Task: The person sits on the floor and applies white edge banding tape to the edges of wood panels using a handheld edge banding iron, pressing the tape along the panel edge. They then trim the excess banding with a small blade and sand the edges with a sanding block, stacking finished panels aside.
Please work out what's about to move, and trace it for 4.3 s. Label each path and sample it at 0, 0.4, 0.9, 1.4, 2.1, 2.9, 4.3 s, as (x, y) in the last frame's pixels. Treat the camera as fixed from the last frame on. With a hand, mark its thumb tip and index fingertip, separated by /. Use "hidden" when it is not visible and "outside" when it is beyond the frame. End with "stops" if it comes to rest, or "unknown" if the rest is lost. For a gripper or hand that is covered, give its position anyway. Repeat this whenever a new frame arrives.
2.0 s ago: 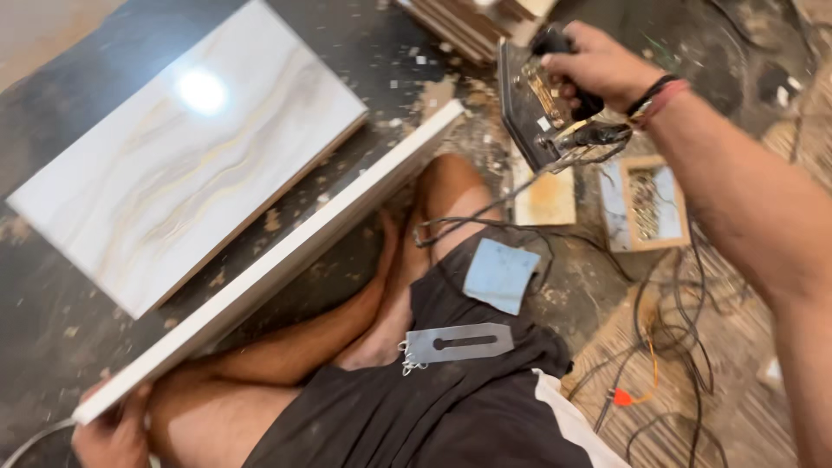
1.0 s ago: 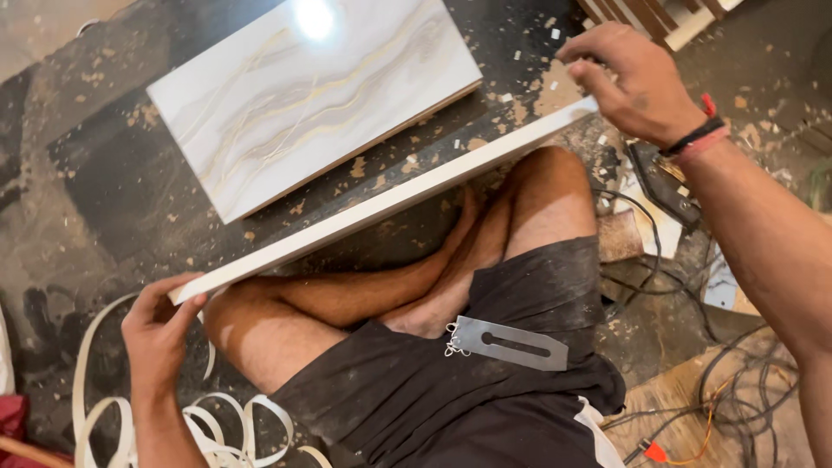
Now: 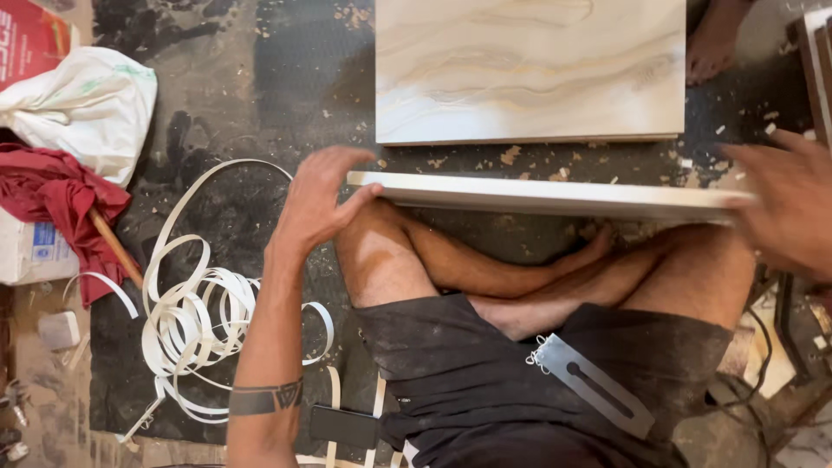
white marble-look panel with gold veins: (553, 198) (546, 195) (568, 193) (615, 202) (555, 202) (569, 203) (564, 200)
left hand: (372, 182)/(365, 158) (457, 148)/(451, 136) (502, 157)/(511, 128) (404, 135)/(400, 98) (721, 247)/(730, 165) (397, 200)/(377, 122) (394, 200)/(382, 129)
right hand: (707, 196)/(712, 146) (753, 182)/(750, 158) (739, 171)/(724, 157) (413, 211)/(412, 151) (809, 177)/(806, 144) (416, 172)/(431, 126) outside

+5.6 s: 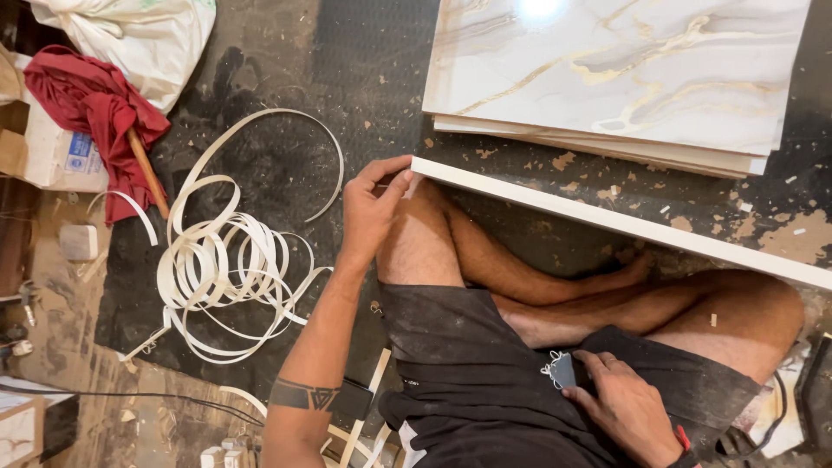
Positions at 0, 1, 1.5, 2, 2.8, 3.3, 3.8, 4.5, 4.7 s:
white marble-look panel with gold veins: (624, 225) (606, 219) (606, 220) (612, 219) (622, 223) (607, 225) (607, 216) (615, 216) (614, 235)
slotted steel plane blade: (572, 377) (371, 198) (372, 205) (354, 207) (350, 172) (378, 198) (345, 194) (390, 151) (589, 235)
left hand: (409, 173)/(410, 158) (381, 204)/(389, 166) (394, 190)/(405, 162) (396, 178)/(404, 149) (357, 168)/(361, 146) (392, 184)/(398, 160) (390, 176)/(402, 144) (402, 152)/(402, 132) (575, 228)/(592, 192)
right hand: (566, 389)/(577, 351) (611, 194)/(619, 193) (608, 195)/(615, 209) (602, 193)/(614, 211) (600, 192)/(613, 209) (598, 197)/(612, 217) (600, 187)/(614, 209) (579, 209)/(589, 186) (583, 241)/(603, 194)

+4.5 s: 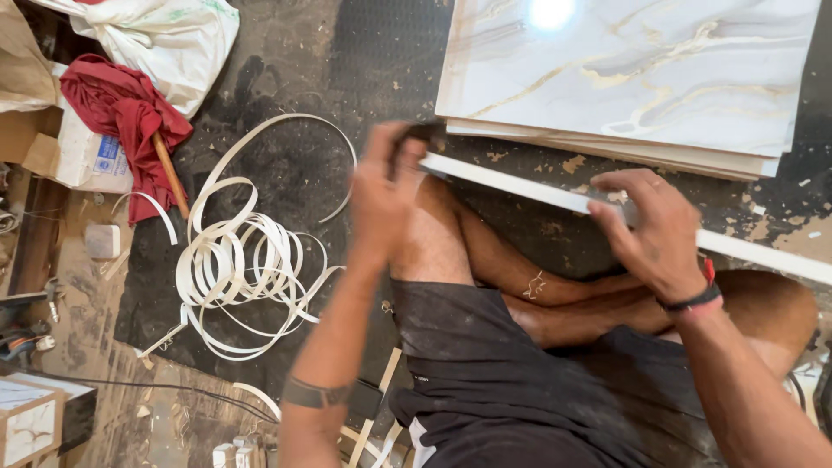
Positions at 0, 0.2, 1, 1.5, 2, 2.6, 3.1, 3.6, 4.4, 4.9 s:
white marble-look panel with gold veins: (624, 214) (623, 232) (595, 236) (576, 234) (662, 235) (626, 238) (651, 241) (647, 243) (642, 242) (754, 253)
slotted steel plane blade: (406, 146) (603, 219) outside outside (743, 333) (751, 270) (779, 284) outside outside outside
left hand: (416, 151)/(417, 132) (584, 223)/(600, 187) (433, 198)/(430, 170) (429, 194)/(426, 172) (658, 347)/(682, 275) (752, 264)/(790, 284) (787, 280)/(780, 285) outside outside outside
right hand: (588, 207)/(598, 185) (592, 238)/(612, 192) outside outside (767, 337)/(766, 325) outside outside outside outside outside

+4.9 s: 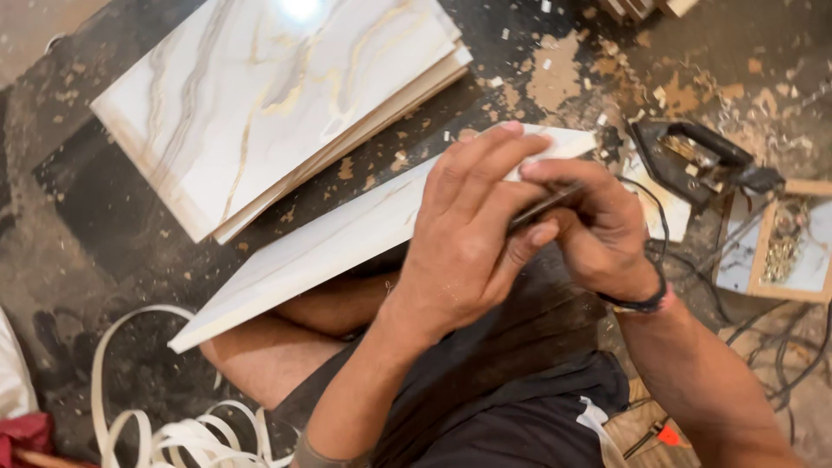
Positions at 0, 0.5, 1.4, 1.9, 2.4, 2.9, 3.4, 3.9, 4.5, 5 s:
white marble-look panel with gold veins: (383, 227) (374, 222) (367, 215) (343, 223) (362, 218) (323, 240) (314, 248) (313, 247) (384, 208) (352, 241)
slotted steel plane blade: (546, 205) (606, 65) (573, 58) (522, 58) (453, 69) (286, 137) (262, 159) (277, 167) (295, 177) (488, 354)
left hand: (537, 231)/(515, 186) (384, 240)/(364, 227) (244, 293)/(204, 291) (231, 290)/(192, 293) (243, 286)/(205, 288) (245, 287)/(201, 286) (250, 288)/(203, 283) (231, 305)/(165, 294) (223, 307)/(185, 294) (330, 261)/(317, 242)
right hand: (551, 206)/(551, 158) (600, 84)/(586, 63) (531, 98)/(508, 115) (440, 144)/(433, 153) (362, 185)/(354, 192) (193, 266)/(203, 269) (178, 284)/(181, 290) (426, 140)/(418, 140) (217, 278)/(201, 286) (488, 371)/(481, 353)

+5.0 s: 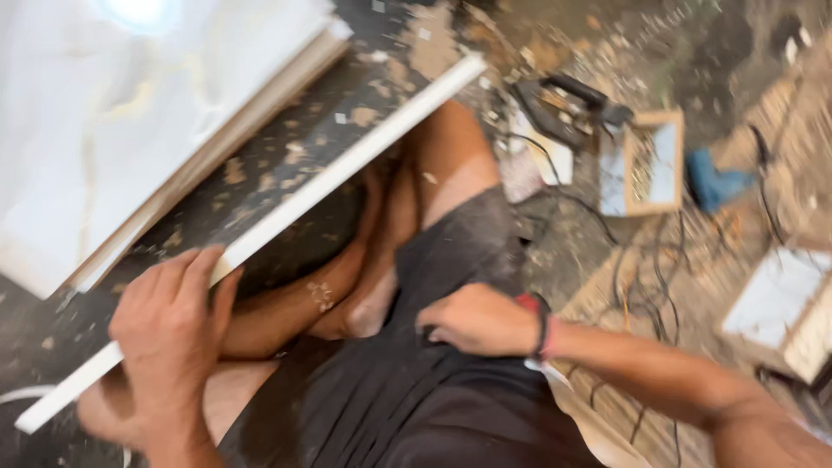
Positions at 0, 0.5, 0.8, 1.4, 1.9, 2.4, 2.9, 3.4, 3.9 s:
white marble-look panel with gold veins: (254, 242) (268, 229) (324, 190) (323, 179) (280, 209) (308, 186) (318, 189) (296, 208) (318, 186)
slotted steel plane blade: (429, 328) (323, 239) stops
blue-backed sandpaper piece: (523, 175) (513, 178) (517, 178) (217, 273) (390, 117) (43, 417) (175, 293) (415, 101) (69, 364)
left hand: (231, 271)/(208, 251) (224, 277)/(193, 269) (110, 377)/(72, 378) (138, 345)/(122, 322) (143, 340)/(127, 321) (83, 367)/(73, 338) (145, 346)/(131, 321) (148, 349)/(134, 323) (135, 350)/(126, 327)
right hand: (434, 341)/(423, 326) (517, 175)/(509, 147) (511, 184)/(505, 172) (282, 295)/(229, 261) (397, 158)/(375, 111) (118, 399)/(84, 354) (260, 294)/(220, 283) (450, 110)/(421, 81) (208, 341)/(166, 311)

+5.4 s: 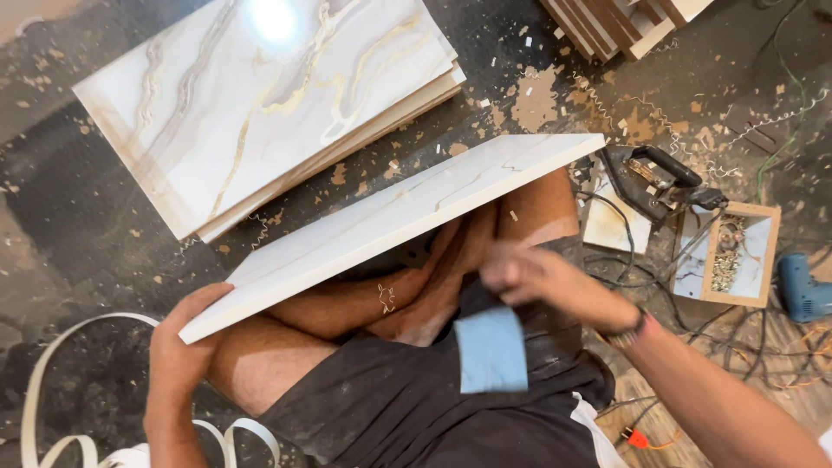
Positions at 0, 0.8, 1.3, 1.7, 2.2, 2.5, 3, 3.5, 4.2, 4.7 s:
white marble-look panel with gold veins: (397, 221) (447, 211) (636, 5) outside outside outside outside outside hidden hidden
marble-look panel with grey and gold swirls: (266, 94) (266, 94) (266, 94) (266, 94) (266, 94) (266, 94) (280, 63) (287, 84) (326, 133) (301, 224)
left hand: (224, 316)/(223, 289) (256, 340)/(276, 312) (426, 159)/(485, 128) (413, 214)/(420, 188) (384, 302)/(380, 281) (394, 312)/(394, 290) (365, 293)/(363, 270) (366, 306)/(364, 293) (379, 311)/(377, 296) (362, 314)/(361, 298)
right hand: (514, 289)/(491, 266) (608, 284)/(581, 244) (558, 151)/(541, 124) (564, 107)/(569, 88) (611, 18)/outside outside (441, 92)/(443, 47) (389, 173)/(361, 130) (416, 137)/(372, 122) (430, 164)/(419, 148)

